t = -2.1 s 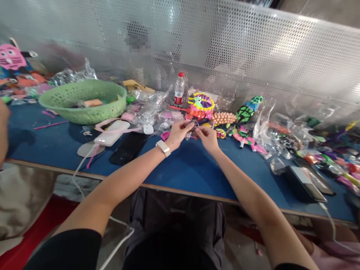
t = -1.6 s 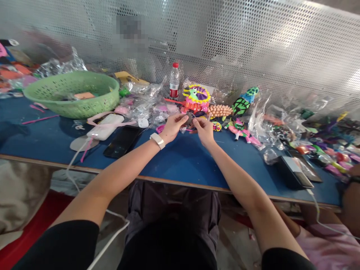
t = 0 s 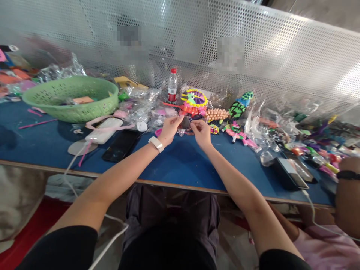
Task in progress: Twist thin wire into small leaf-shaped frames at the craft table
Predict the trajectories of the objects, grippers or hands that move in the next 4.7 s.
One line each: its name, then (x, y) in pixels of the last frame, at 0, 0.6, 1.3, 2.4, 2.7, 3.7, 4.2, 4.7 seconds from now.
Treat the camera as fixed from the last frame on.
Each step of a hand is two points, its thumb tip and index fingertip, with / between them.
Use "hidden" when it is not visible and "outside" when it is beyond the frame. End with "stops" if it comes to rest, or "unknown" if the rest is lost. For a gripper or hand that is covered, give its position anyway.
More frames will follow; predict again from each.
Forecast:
small dark grey leaf-shaped piece with thin wire: (186, 122) (189, 121) (191, 120) (192, 119) (189, 120) stops
left hand: (186, 116)/(184, 123) (187, 118)/(185, 121) (189, 121)/(187, 125) (192, 123)/(188, 125) (191, 120)/(187, 123) (195, 125)/(191, 127) (196, 125)/(191, 128) unknown
right hand: (188, 123)/(191, 125) (192, 121)/(194, 123) (194, 120)/(195, 123) (195, 118)/(197, 122) (192, 120)/(193, 123) stops

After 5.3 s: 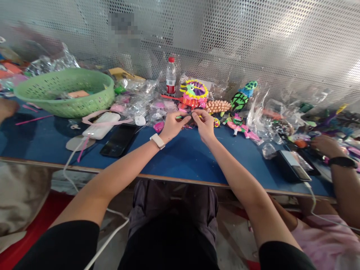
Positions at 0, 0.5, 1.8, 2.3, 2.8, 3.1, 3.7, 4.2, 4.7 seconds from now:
left hand: (195, 116)/(190, 118) (195, 116)/(191, 118) (196, 117)/(189, 119) (193, 114)/(187, 120) (189, 110)/(187, 118) (190, 111)/(185, 119) (189, 111)/(185, 117) (188, 109)/(185, 116) (191, 112)/(186, 117)

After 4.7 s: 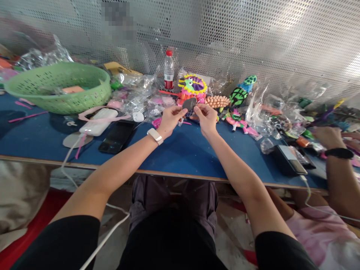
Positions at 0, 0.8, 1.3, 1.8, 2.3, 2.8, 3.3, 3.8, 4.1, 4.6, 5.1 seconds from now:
right hand: (193, 105)/(194, 107) (190, 106)/(192, 108) (189, 108)/(190, 109) (187, 109)/(189, 110) (185, 111)/(189, 109) (186, 112)/(188, 110) (185, 112)/(188, 111) (184, 113)/(187, 113) (184, 113)/(187, 113) (183, 112)/(187, 113) (179, 112)/(183, 113)

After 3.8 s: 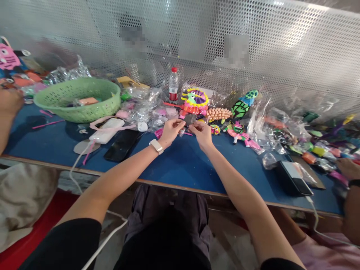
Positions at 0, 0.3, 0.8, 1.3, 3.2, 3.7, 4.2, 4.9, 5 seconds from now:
left hand: (188, 121)/(185, 125) (190, 123)/(186, 128) (191, 124)/(185, 129) (190, 123)/(183, 127) (189, 127)/(185, 132) (188, 125)/(184, 130) stops

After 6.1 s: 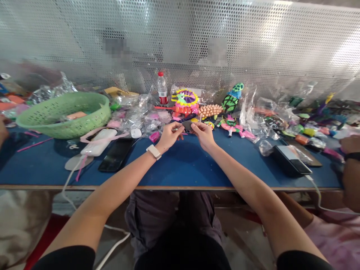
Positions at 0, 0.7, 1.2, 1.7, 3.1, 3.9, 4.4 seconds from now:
right hand: (189, 124)/(189, 125) (190, 124)/(189, 123) (192, 125)/(191, 127) (193, 127)/(192, 128) (187, 130)/(189, 117) stops

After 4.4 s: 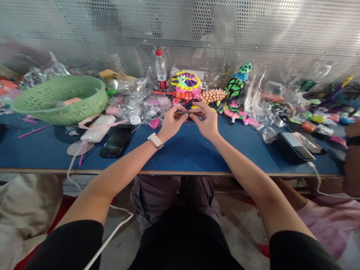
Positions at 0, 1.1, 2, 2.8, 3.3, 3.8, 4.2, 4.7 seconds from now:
right hand: (186, 115)/(189, 104) (189, 114)/(191, 107) (188, 114)/(190, 109) (188, 113)/(189, 111) (186, 117)/(191, 109) (186, 118)/(191, 109) (188, 113)/(193, 110) (191, 109)/(195, 116)

